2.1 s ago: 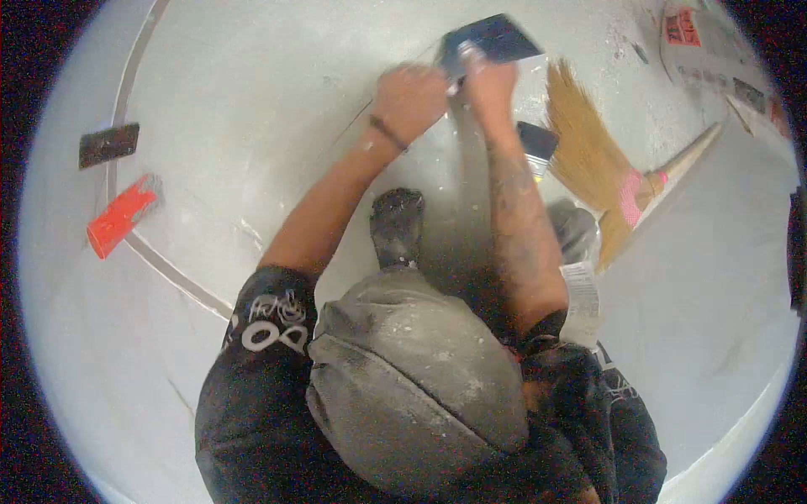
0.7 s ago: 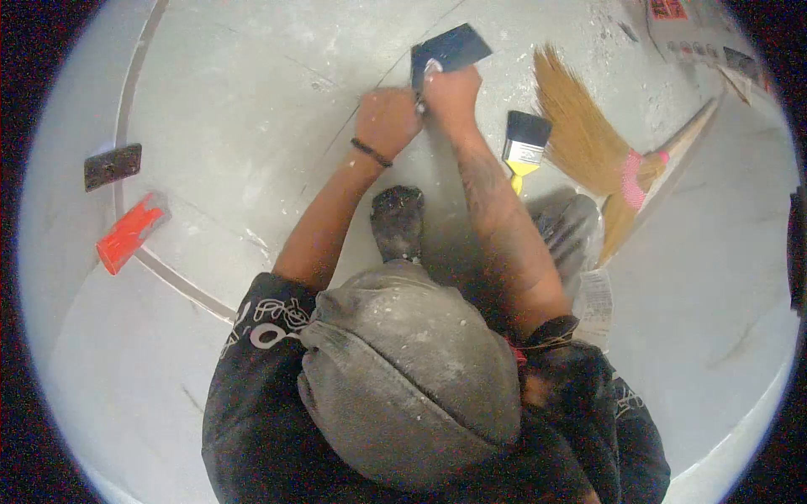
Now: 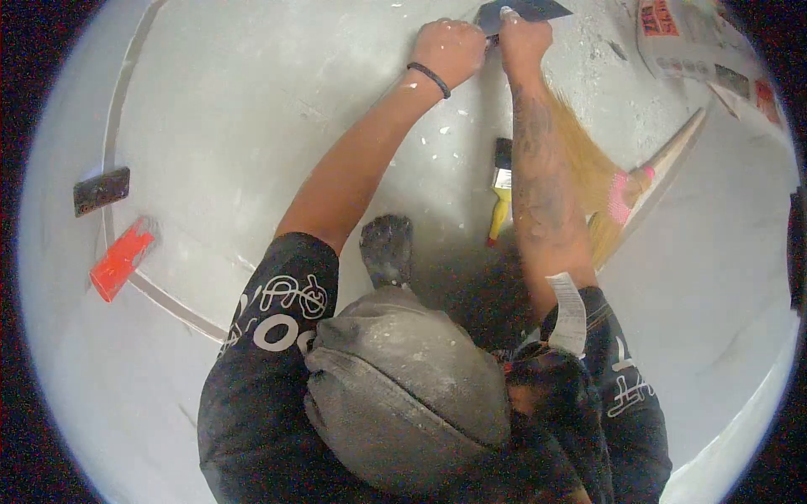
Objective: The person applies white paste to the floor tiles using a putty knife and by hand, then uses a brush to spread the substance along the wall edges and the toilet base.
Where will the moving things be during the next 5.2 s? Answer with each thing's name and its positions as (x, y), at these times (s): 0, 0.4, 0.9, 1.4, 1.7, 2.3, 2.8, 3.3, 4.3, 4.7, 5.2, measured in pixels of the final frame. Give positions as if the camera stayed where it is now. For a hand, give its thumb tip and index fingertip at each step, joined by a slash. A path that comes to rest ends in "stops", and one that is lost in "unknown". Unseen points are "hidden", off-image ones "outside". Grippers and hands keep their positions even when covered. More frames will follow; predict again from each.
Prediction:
dark blue putty scraper: (517, 15) (508, 27) (453, 75) (449, 79) (540, 10) (537, 8) (455, 40) (530, 40) (535, 38) (523, 12) (542, 19)
left hand: (476, 48)/(464, 46) (466, 63)/(455, 56) (413, 128)/(403, 119) (403, 132)/(395, 127) (496, 53)/(488, 49) (500, 42)/(494, 42) (392, 105)/(389, 90) outside outside outside outside
right hand: (504, 13)/(508, 19) (492, 26)/(496, 35) (435, 83)/(440, 88) (428, 85)/(437, 89) (534, 6)/(542, 13) (530, 4)/(539, 17) (454, 37)/(470, 37) (528, 27)/(565, 40) (527, 28)/(556, 31) (529, 9)/outside (551, 13)/(553, 1)

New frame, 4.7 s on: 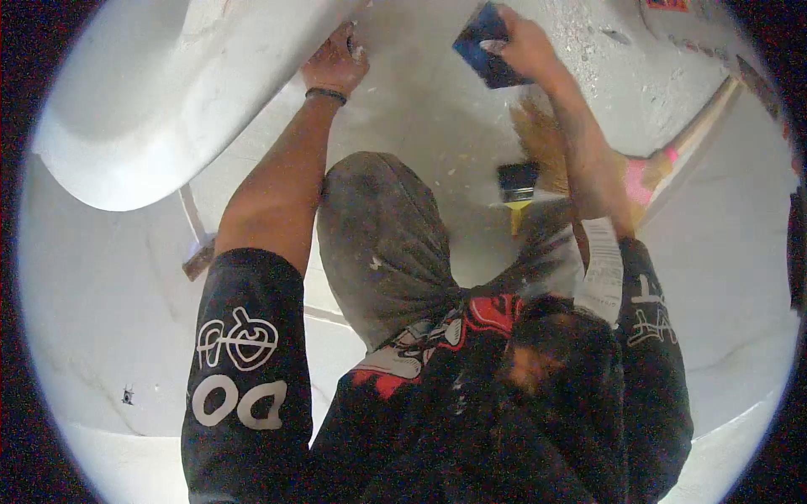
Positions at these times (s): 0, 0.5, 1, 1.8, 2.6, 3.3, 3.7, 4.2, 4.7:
dark blue putty scraper: (492, 47) (513, 49) (508, 39) (519, 36) (481, 66) (558, 17) (541, 21) outside (509, 24)
left hand: (361, 46)/(351, 24) (378, 51)/(360, 32) (370, 49)/(352, 34) (370, 49)/(353, 26) (382, 47)/(370, 22) (377, 47)/(373, 25) (376, 47)/(366, 29) (372, 47)/(363, 32) (374, 47)/(363, 35)
right hand: (497, 43)/(502, 12) (519, 39)/(520, 19) (510, 33)/(507, 7) (511, 25)/(517, 3) (487, 56)/(490, 30) (551, 10)/(564, 5) (532, 1)/(543, 2) outside (502, 30)/(510, 29)

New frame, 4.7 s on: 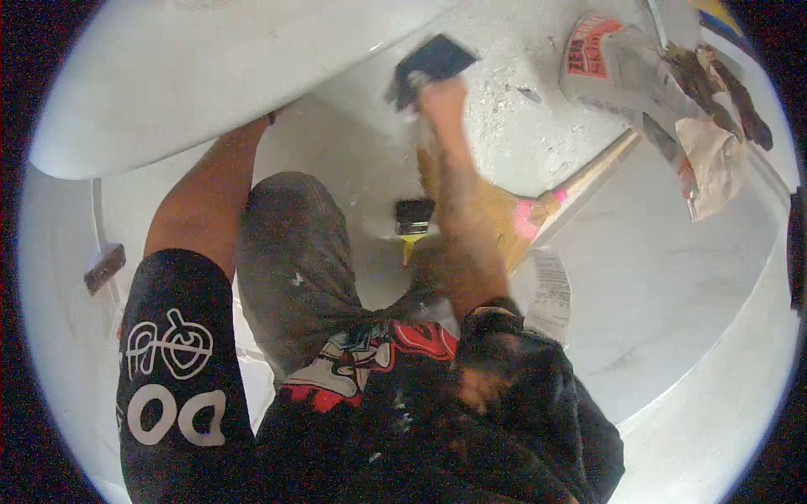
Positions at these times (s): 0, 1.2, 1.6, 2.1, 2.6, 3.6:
dark blue putty scraper: (430, 68) (388, 108) (448, 87) (401, 101) (401, 101) (405, 89)
right hand: (422, 73)/(430, 73) (369, 123)/(379, 133) (410, 101)/(419, 100) (380, 117)/(389, 113) (383, 118)/(389, 110) (376, 116)/(383, 125)

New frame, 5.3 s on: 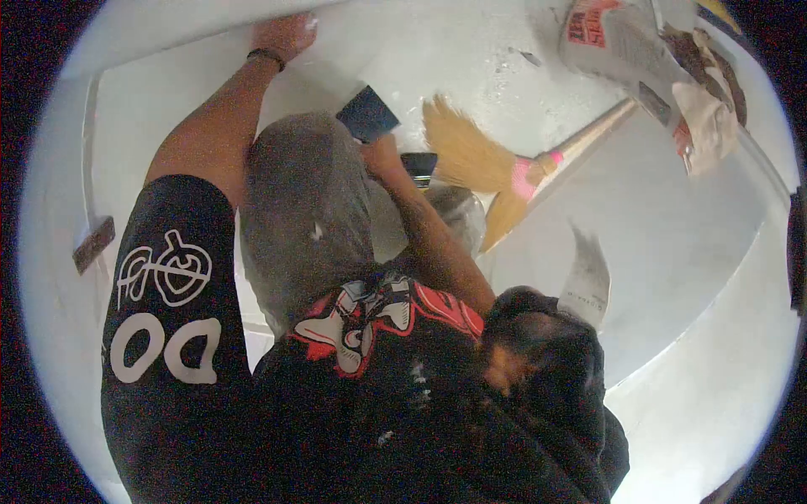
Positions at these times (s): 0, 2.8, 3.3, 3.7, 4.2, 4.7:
dark blue putty scraper: (367, 116) (363, 176) stops
yellow-handled paintbrush: (419, 174) hidden hidden hidden (383, 48) (339, 80)

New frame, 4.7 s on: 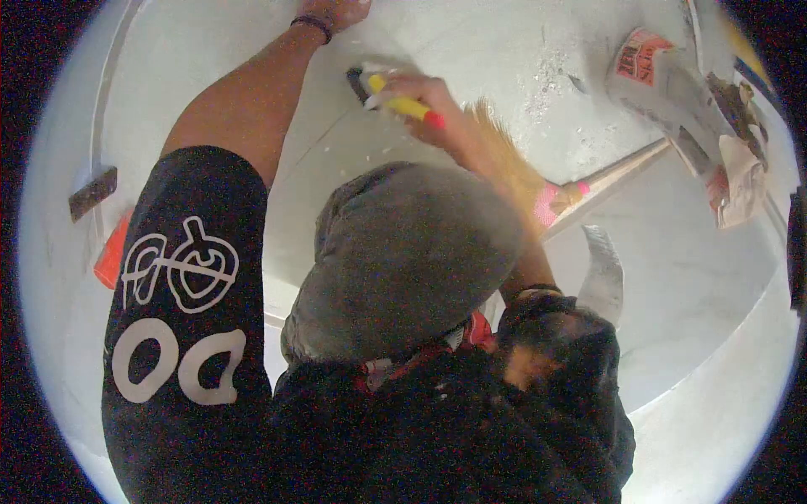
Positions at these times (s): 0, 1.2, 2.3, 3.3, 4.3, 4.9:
yellow-handled paintbrush: (391, 97) hidden (535, 21) outside outside (552, 8)

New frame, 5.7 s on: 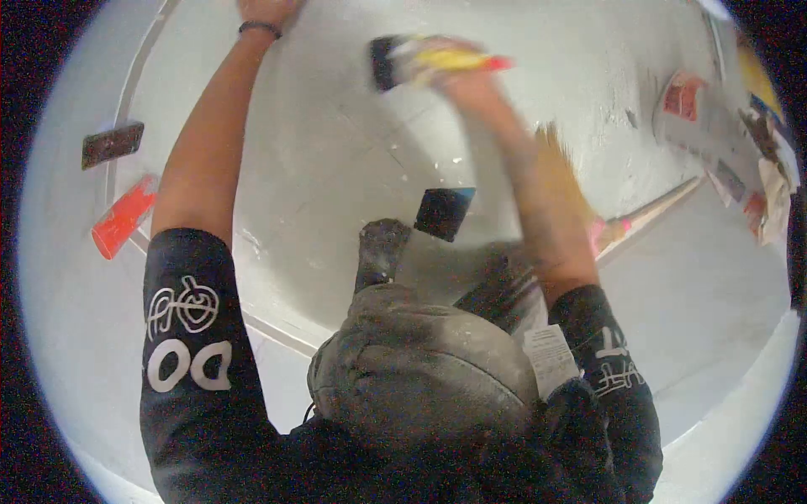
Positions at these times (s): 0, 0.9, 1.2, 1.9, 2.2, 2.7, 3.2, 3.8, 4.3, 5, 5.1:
yellow-handled paintbrush: (431, 60) outside hidden outside outside outside hidden outside outside outside hidden
left hand: outside outside outside outside outside outside outside outside (203, 70)/(190, 63) (194, 103)/(183, 106) (196, 103)/(185, 106)
right hand: (434, 69)/(425, 55) outside unknown

